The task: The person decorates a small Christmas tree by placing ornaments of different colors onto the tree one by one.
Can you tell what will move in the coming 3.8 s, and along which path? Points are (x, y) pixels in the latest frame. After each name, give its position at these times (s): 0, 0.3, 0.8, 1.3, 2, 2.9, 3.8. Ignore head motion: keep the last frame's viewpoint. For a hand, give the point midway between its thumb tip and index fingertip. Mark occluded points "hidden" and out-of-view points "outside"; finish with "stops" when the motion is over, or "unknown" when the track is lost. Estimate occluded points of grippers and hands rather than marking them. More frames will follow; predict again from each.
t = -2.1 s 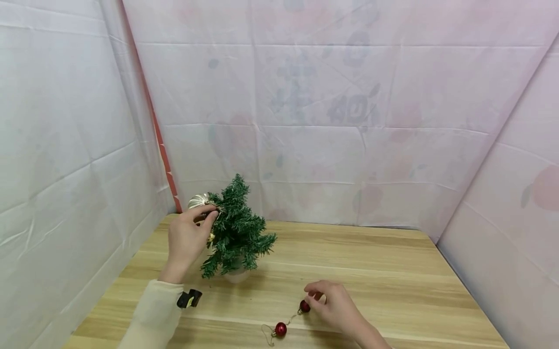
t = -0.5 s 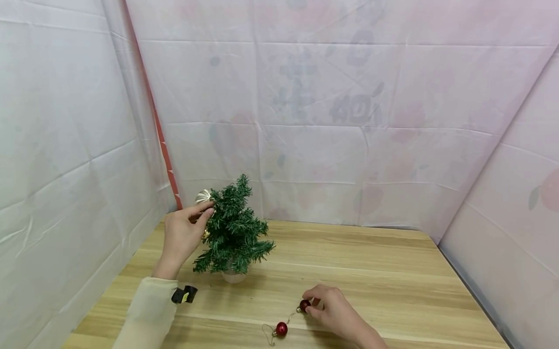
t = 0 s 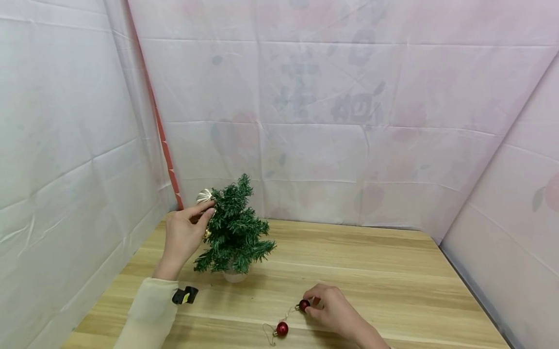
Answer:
red ball ornament: (304, 305) (303, 306) (304, 300) (302, 286) (291, 265) (274, 248) (264, 241)
left hand: (217, 207) (216, 207) (217, 207) (216, 208) (216, 209) (216, 209) (233, 218)
right hand: (308, 311) (306, 312) (307, 307) (306, 293) (295, 271) (278, 252) (268, 246)

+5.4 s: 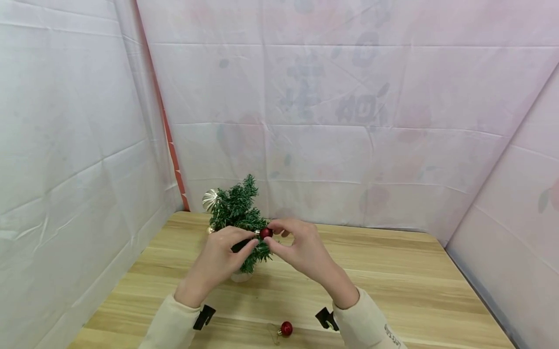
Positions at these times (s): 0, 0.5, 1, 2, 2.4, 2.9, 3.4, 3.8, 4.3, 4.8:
red ball ornament: (266, 234) (265, 234) (266, 235) (267, 241) (266, 243) (266, 244) (262, 250) (261, 252) stops
right hand: (270, 238) (269, 238) (270, 239) (271, 247) (269, 250) (269, 250) (268, 245) (264, 244) (262, 245) (259, 245)

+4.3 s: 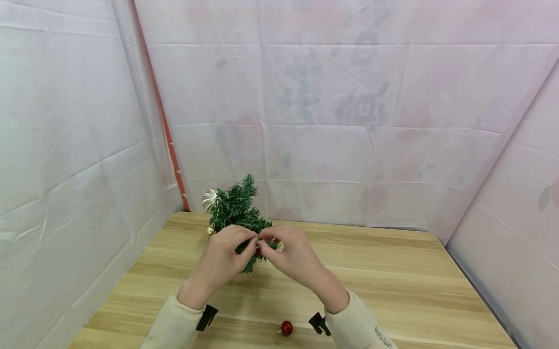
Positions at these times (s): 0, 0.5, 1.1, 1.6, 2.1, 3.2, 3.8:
left hand: (262, 243) (260, 244) (257, 247) (252, 246) (249, 238) (248, 232) (245, 233)
right hand: (261, 245) (259, 245) (260, 245) (257, 239) (256, 234) (256, 230) (254, 230)

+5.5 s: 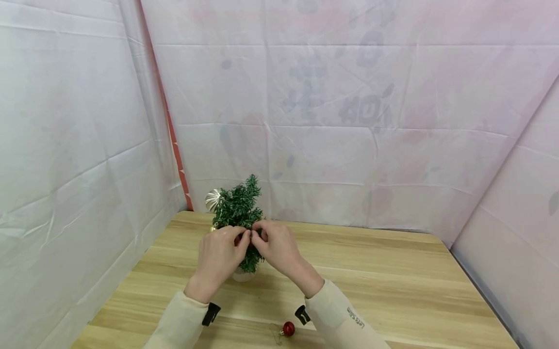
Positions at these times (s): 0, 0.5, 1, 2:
left hand: (251, 236) (248, 235) (245, 226) (249, 224)
right hand: (255, 233) (259, 232) (265, 234) (272, 243)

